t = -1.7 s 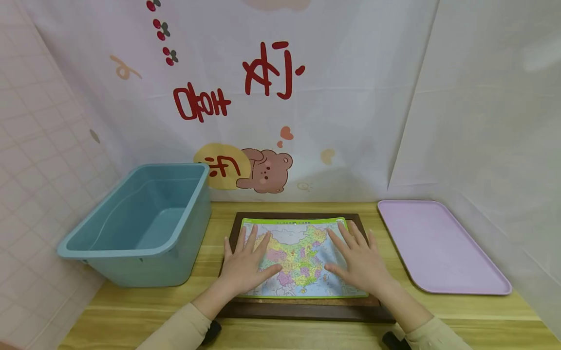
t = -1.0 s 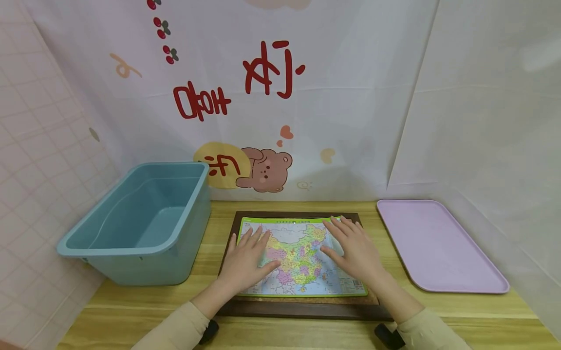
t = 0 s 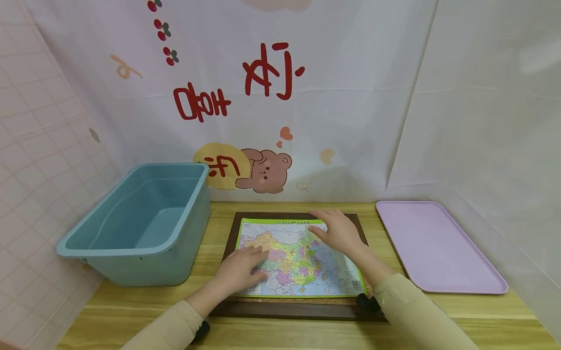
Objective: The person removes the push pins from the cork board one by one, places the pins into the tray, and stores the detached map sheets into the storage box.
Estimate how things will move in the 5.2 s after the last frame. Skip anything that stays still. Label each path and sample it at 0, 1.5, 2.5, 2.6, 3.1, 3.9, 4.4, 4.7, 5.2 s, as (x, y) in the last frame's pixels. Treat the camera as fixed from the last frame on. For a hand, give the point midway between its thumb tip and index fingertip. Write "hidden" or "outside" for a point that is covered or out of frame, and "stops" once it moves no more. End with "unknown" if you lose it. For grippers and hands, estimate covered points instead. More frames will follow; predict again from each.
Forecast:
right hand: (309, 221) (300, 211) (294, 220) (295, 220) (295, 222) stops

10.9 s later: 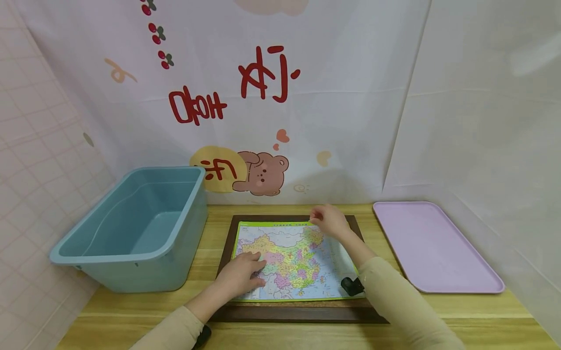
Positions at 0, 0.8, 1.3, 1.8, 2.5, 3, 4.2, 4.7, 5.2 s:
small metal push pin: (310, 220) (338, 219) (357, 220) (378, 223) (398, 230) (409, 234) (411, 247) stops
right hand: (313, 222) (343, 221) (362, 222) (383, 226) (403, 232) (415, 236) (419, 249) (418, 248) (412, 238)

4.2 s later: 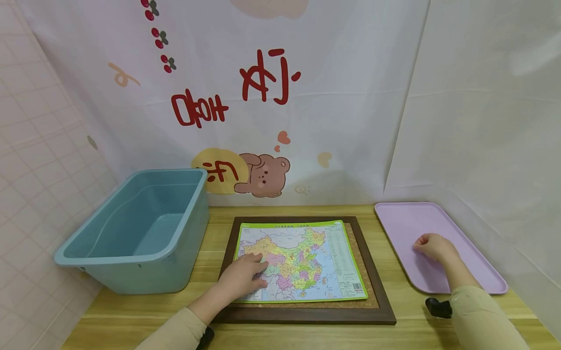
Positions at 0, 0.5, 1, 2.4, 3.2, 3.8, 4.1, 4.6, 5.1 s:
right hand: (420, 250) (419, 249) (414, 239) (383, 240) (371, 248) (369, 252) stops

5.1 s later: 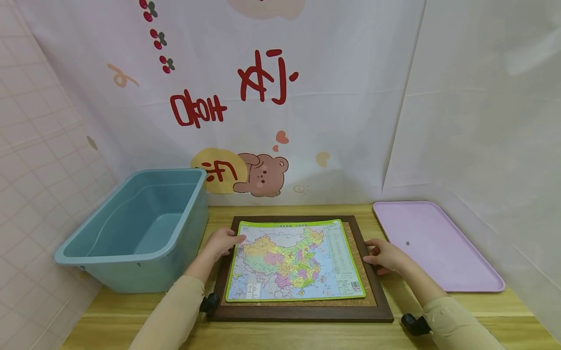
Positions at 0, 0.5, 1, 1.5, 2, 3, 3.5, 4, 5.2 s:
green-bordered map sheet: (293, 259) (293, 259) (293, 258) (292, 258) (293, 255) (293, 246) (293, 236) (291, 225) (255, 204)
left hand: (238, 238) (240, 238) (242, 244) (241, 243) (240, 240) (236, 230) (234, 222) (228, 215) (181, 196)

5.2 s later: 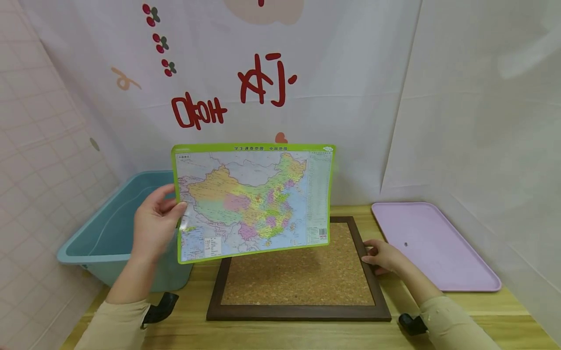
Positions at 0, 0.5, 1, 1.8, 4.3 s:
green-bordered map sheet: (255, 202) (231, 193) (193, 182) (146, 175) hidden
left hand: (182, 195) (160, 192) (120, 191) (66, 195) unknown
right hand: (365, 253) (375, 267) stops

